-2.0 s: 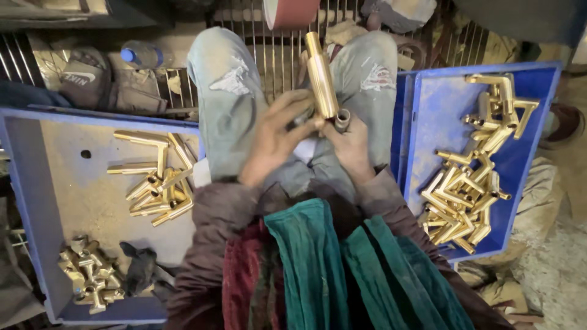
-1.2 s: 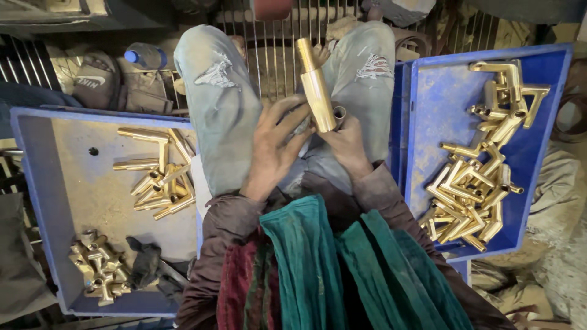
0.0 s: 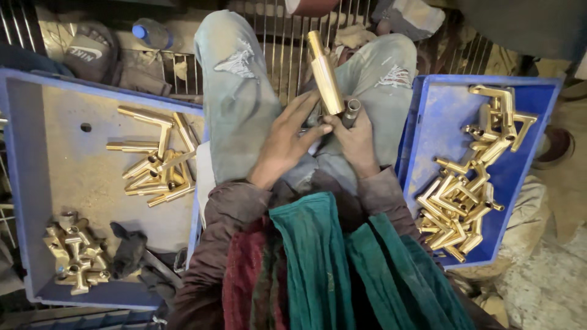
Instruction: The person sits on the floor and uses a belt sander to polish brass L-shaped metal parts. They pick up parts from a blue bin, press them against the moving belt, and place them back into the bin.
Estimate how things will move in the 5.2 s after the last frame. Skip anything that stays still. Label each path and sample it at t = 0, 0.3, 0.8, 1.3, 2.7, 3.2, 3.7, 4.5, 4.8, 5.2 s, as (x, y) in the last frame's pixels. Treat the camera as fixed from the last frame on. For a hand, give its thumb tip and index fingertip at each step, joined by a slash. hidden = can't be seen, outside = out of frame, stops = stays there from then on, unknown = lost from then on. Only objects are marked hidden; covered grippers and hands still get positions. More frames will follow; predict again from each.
brass L-shaped part: (327, 82) (320, 80) (151, 101) (160, 132) (160, 150) stops
brass L-shaped part: hidden hidden hidden hidden hidden hidden (466, 131) (276, 104) (296, 119) (311, 129)
dark metal holder rod: hidden hidden hidden hidden (423, 145) (423, 160) (394, 153) (327, 137) (325, 145) (329, 149)
small gray pad: (314, 116) (301, 111) (148, 130) (143, 145) (273, 72) (274, 82) (293, 80) (244, 79) (270, 81) (295, 87)
left hand: (327, 130)/(317, 94) (317, 118)/(314, 99) (161, 117)/(155, 111) (155, 144)/(143, 138) (289, 81)/(274, 57) (286, 83)/(277, 66) (304, 76)/(308, 68) (229, 62)/(245, 59) (255, 68)/(269, 68) (287, 76)/(293, 71)
right hand: (329, 116)/(334, 103) (322, 119)/(329, 103) (321, 110)/(325, 97) (324, 112)/(328, 99) (413, 140)/(423, 134) (415, 144)/(423, 143) (488, 124)/(475, 117) (319, 145)/(333, 126) (312, 146)/(319, 131) (318, 150)/(314, 146)

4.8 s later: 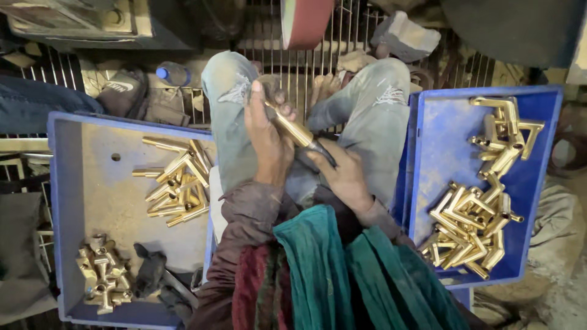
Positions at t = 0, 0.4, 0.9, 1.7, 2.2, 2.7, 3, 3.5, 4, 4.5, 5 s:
brass L-shaped part: (293, 129) (309, 139) (319, 134) (298, 137) (296, 122) (299, 107) (301, 105) (302, 99) (307, 64) (308, 69) (316, 71)
dark metal holder rod: (323, 153) (330, 158) (325, 155) (316, 150) (345, 129) (345, 114) (347, 112) (349, 104) (353, 64) (351, 68) (347, 68)
small gray pad: (268, 96) (289, 100) (346, 115) (278, 111) (258, 126) (266, 113) (264, 110) (263, 106) (271, 71) (275, 74) (275, 74)
left hand: (254, 86)/(267, 85) (281, 91)/(287, 87) (352, 125)/(342, 104) (279, 108)/(276, 93) (256, 102)/(265, 112) (263, 89)/(264, 108) (257, 87)/(266, 104) (262, 82)/(273, 88) (264, 44)/(274, 67) stops
right hand: (311, 154)/(317, 141) (319, 159)/(316, 156) (323, 150)/(326, 131) (300, 153)/(314, 150) (338, 136)/(340, 120) (341, 122)/(341, 109) (343, 120)/(344, 106) (346, 112)/(348, 98) (347, 72)/(351, 59) (347, 73)/(348, 61) (351, 55)/(352, 72)

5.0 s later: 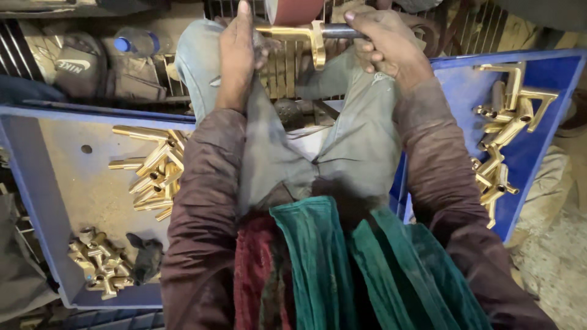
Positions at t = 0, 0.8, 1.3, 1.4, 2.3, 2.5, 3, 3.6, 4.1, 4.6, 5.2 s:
brass L-shaped part: (307, 36) (309, 36) (285, 32) (276, 29) (294, 31) (289, 31) (282, 78) (314, 102) (323, 68) (314, 40) (304, 33)
dark metal holder rod: (345, 31) (353, 31) (340, 33) (331, 28) (343, 24) (326, 27) (349, 95) (353, 157) (343, 124) (328, 78) (319, 41)
small gray pad: (259, 41) (260, 42) (245, 43) (235, 42) (241, 38) (241, 37) (236, 78) (279, 71) (298, 97) (291, 72) (285, 41)
left hand: (241, 4)/(256, 32) (244, 8)/(259, 38) (230, 7)/(245, 32) (221, 8)/(244, 25) (223, 10)/(240, 26) (221, 9)/(243, 21) (225, 39)/(241, 54) (267, 42)/(287, 66) (312, 107)/(311, 84) (308, 73)/(308, 62) (297, 41)/(302, 36)
right hand: (350, 15)/(350, 36) (350, 30)/(346, 24) (334, 45)/(336, 26) (327, 40)/(328, 21) (335, 24)/(334, 25) (338, 11)/(336, 23) (350, 106)/(349, 87) (318, 134)/(326, 121) (322, 106)/(319, 97) (310, 82)/(312, 68) (300, 55)/(301, 48)

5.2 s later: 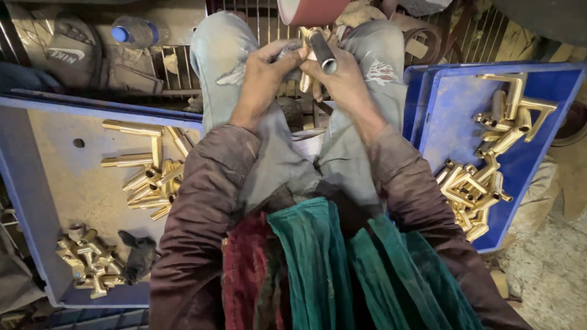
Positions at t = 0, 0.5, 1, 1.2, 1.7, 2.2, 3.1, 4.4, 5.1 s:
brass L-shaped part: (308, 44) (336, 42) (360, 91) (359, 94) (354, 94) (351, 94) (347, 92) stops
dark metal holder rod: (323, 52) (351, 83) (351, 155) (350, 157) (345, 154) (345, 154) (343, 150) stops
small gray pad: (289, 51) (301, 71) (329, 118) (332, 119) (331, 116) (327, 116) (322, 114) stops
left hand: (301, 52)/(306, 47) (319, 73)/(323, 58) (338, 137)/(342, 106) (341, 135)/(345, 106) (339, 129)/(342, 103) (338, 127)/(341, 101) (334, 124)/(337, 100) (332, 123)/(334, 98) (330, 123)/(333, 98)
right hand: (303, 65)/(304, 58) (325, 79)/(323, 71) (340, 123)/(345, 108) (335, 123)/(343, 108) (335, 119)/(339, 105) (333, 119)/(340, 102) (332, 119)/(337, 99) stops

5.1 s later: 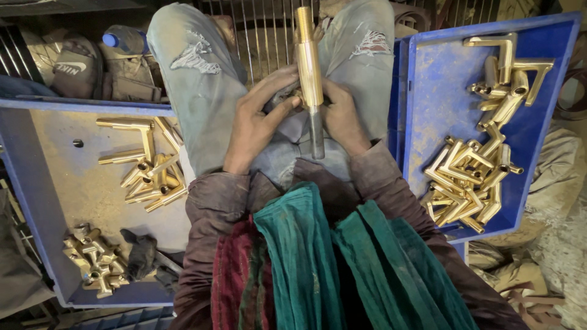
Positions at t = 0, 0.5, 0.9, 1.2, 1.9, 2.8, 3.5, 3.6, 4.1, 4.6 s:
brass L-shaped part: (309, 72) (308, 70) (309, 72) (307, 74) (275, 106) (244, 23) (256, 16) stops
dark metal holder rod: (316, 132) (315, 132) (314, 133) (315, 133) (321, 144) (309, 20) outside (299, 11) (314, 12) (314, 11)
small gray pad: (284, 93) (283, 93) (283, 94) (268, 92) (236, 82) (198, 39) (218, 40) (219, 33) (217, 31) (216, 29)
left hand: (295, 102)/(295, 76) (295, 101)/(294, 76) (296, 102)/(295, 77) (284, 98)/(278, 73) (239, 67)/(246, 71) (179, 11)/(199, 27) outside/(212, 20) outside/(215, 20) outside/(211, 26) outside/(218, 17)
right hand: (304, 100)/(304, 83) (303, 100)/(305, 82) (305, 99)/(304, 82) (297, 103)/(299, 85) (281, 138)/(275, 119) (307, 34)/(304, 12) outside outside (307, 22)/(310, 6) (307, 20)/(312, 3)

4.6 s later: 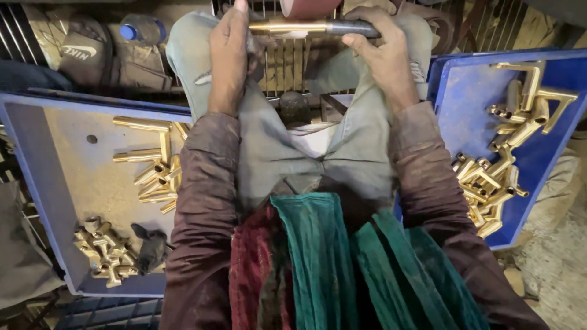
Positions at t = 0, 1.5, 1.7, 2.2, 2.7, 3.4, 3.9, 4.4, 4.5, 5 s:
brass L-shaped part: (295, 28) (308, 24) (306, 46) (299, 102) (306, 121) (303, 116) stops
dark metal holder rod: (353, 28) (349, 18) (359, 52) (337, 154) (334, 174) (329, 162) (327, 161) (330, 159) stops
small gray pad: (251, 41) (259, 32) (256, 43) (265, 72) (279, 86) (278, 89) stops
left hand: (239, 4)/(253, 28) outside/(262, 19) (245, 3)/(260, 29) (269, 38)/(262, 67) (286, 50)/(281, 76) (283, 53)/(276, 78) (280, 56)/(273, 80) stops
right hand: (344, 37)/(351, 19) outside/(362, 10) (363, 49)/(360, 48) (334, 152)/(324, 137) (341, 151)/(309, 162) (332, 143)/(310, 157) (329, 142)/(306, 154) stops

